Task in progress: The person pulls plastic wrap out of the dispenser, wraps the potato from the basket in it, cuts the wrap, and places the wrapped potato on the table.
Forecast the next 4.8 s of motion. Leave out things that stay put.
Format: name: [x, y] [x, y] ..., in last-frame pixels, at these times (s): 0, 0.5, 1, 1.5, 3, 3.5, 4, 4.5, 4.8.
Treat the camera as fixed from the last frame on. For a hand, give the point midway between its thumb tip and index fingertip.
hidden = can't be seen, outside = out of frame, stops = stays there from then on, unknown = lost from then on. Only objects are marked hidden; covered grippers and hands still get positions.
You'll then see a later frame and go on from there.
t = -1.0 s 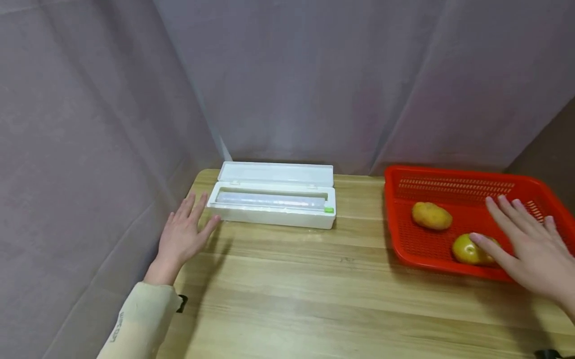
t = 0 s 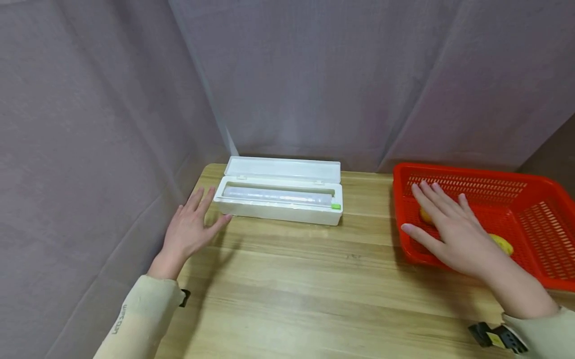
right hand: [417, 208] [388, 209] [362, 216] [346, 221] [339, 223] stops

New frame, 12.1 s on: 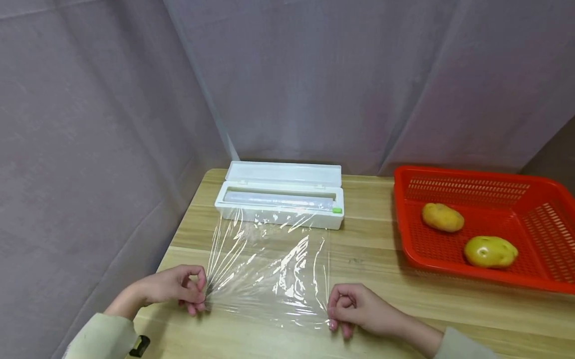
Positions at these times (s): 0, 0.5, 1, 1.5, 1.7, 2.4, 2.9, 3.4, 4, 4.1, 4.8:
left hand: [212, 294] [218, 298] [220, 296] [235, 272] [238, 271] [238, 276] stops
right hand: [338, 313] [338, 319] [341, 318] [333, 297] [328, 295] [334, 296] [337, 291] [352, 262] [406, 212] [415, 208] [449, 193]

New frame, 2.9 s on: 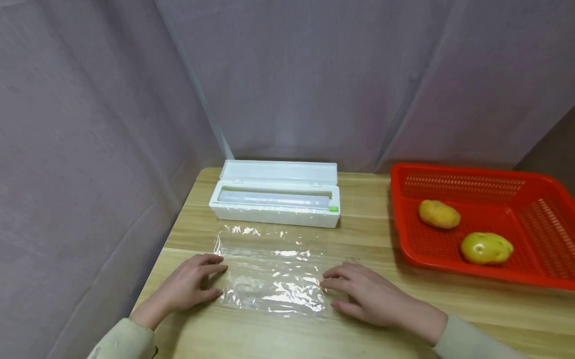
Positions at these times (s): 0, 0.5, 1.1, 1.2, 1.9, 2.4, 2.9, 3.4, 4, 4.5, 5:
small golden-brown potato: [439, 214] [439, 214] [439, 214] [439, 214] [439, 214] [439, 214] [439, 214] [439, 214] [437, 213] [440, 207] [435, 190]
right hand: [334, 291] [349, 262] [403, 210] [411, 206] [446, 191] [451, 194] [446, 204] [442, 209] [441, 213] [443, 206] [433, 193]

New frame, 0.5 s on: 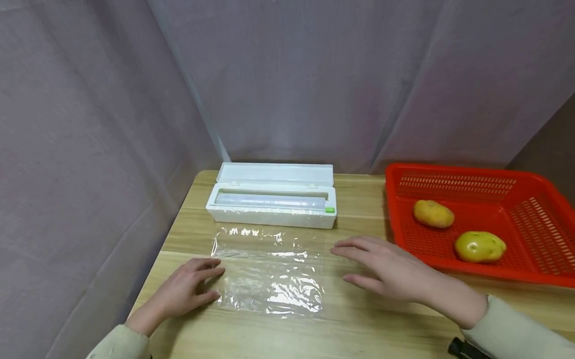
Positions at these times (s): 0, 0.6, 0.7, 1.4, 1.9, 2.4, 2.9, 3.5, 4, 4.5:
small golden-brown potato: [434, 213] [434, 213] [434, 213] [434, 213] [434, 213] [434, 213] [434, 213] [430, 212] [433, 206] [428, 189]
right hand: [345, 262] [398, 210] [406, 206] [439, 191] [444, 194] [440, 203] [436, 209] [436, 212] [437, 206] [427, 192]

